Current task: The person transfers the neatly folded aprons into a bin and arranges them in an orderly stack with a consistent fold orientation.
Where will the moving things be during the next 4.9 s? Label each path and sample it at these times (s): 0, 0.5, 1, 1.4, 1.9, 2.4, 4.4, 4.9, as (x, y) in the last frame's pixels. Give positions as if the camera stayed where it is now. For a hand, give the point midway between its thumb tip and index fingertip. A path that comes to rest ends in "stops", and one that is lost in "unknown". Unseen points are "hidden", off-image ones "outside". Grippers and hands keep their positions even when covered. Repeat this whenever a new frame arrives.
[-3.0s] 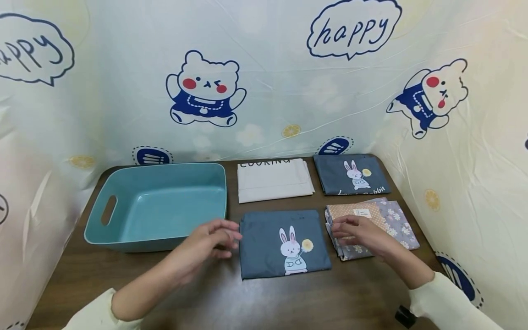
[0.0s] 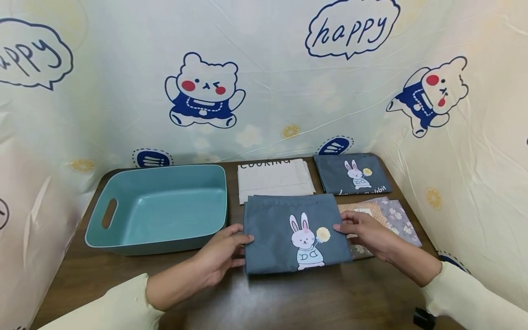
folded blue-gray apron with rabbit print: (295, 233) (294, 226) (286, 220) (274, 214) (251, 205) (226, 199) (148, 194) (149, 195)
left hand: (246, 236) (239, 231) (230, 223) (218, 212) (195, 201) (171, 193) unknown
right hand: (325, 225) (325, 216) (318, 210) (310, 205) (290, 200) (265, 195) (190, 184) (190, 187)

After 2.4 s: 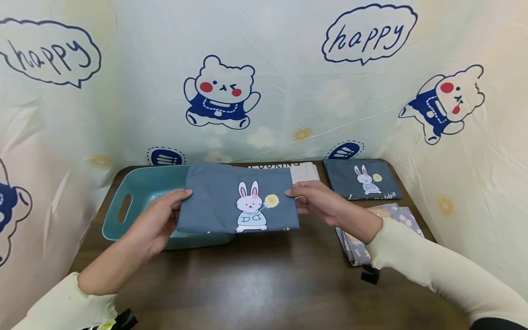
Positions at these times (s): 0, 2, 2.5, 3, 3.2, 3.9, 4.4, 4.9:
folded blue-gray apron with rabbit print: (239, 198) (164, 191) (165, 192) (186, 214) stops
right hand: (278, 196) (205, 182) (205, 186) (220, 183) (228, 179) (287, 174) (316, 177) (312, 173)

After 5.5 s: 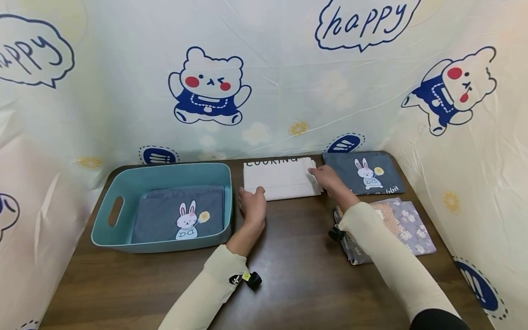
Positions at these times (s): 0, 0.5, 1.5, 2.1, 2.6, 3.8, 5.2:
folded white apron with COOKING lettering: (281, 179) (287, 189) (295, 193) (301, 192) (307, 196) (305, 203) (280, 205)
left hand: (242, 189) (253, 196) (258, 195) (259, 191) (261, 191) (255, 196) (223, 197)
right hand: (306, 174) (313, 177) (319, 183) (325, 183) (333, 186) (337, 196) (318, 195)

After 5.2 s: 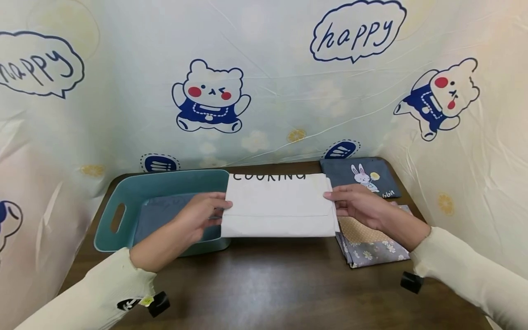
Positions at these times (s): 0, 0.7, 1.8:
folded white apron with COOKING lettering: (280, 205) (252, 206) (225, 205)
left hand: (224, 201) (195, 202) (167, 200)
right hand: (316, 197) (292, 195) (267, 194)

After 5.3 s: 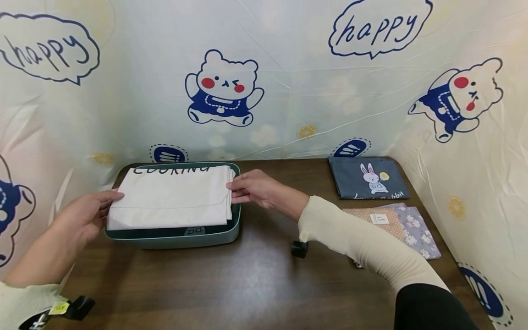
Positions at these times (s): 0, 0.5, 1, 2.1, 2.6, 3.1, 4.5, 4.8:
folded white apron with COOKING lettering: (172, 197) (174, 202) (189, 215) stops
right hand: (218, 186) (220, 190) (239, 181) (332, 191) (363, 201) (411, 216) unknown

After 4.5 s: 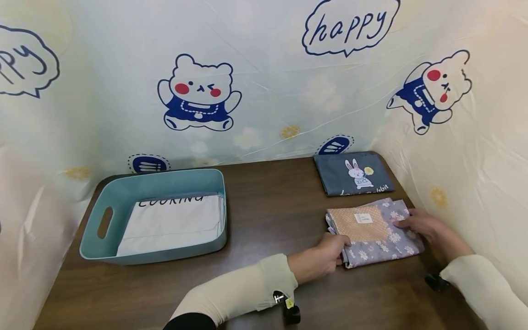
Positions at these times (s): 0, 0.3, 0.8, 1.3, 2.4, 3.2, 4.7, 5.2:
folded purple floral apron with orange pocket: (375, 232) (373, 234) (372, 236) (369, 236) (346, 230) (334, 222) (306, 208) (300, 206)
left hand: (344, 244) (342, 246) (337, 250) (328, 249) (301, 237) (281, 226) (252, 215) (243, 214)

